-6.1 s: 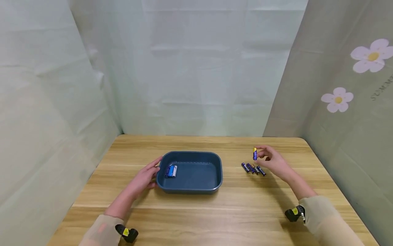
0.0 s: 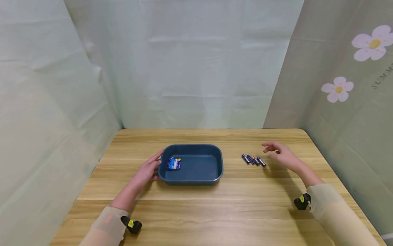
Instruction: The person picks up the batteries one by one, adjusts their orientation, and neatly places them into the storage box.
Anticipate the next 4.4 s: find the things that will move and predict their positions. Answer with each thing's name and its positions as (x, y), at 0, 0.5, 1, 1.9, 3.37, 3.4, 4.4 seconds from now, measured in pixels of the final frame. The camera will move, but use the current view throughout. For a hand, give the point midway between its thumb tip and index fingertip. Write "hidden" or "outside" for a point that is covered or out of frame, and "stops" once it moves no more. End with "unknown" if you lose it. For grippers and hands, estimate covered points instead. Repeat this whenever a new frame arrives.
navy battery with white lettering: (261, 161) (261, 161) (261, 162) (267, 162) (267, 154) (267, 153) (225, 144)
right hand: (259, 151) (258, 161) (255, 162) (261, 163) (261, 155) (261, 154) (218, 145)

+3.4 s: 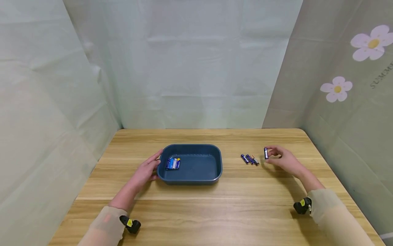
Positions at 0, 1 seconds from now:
navy battery with white lettering: (266, 153) (224, 144)
right hand: (260, 154) (217, 145)

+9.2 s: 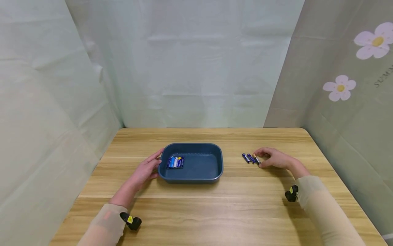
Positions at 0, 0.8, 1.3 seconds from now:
black battery with copper end: (256, 159) (259, 148) (252, 144)
right hand: (250, 161) (253, 150) (246, 146)

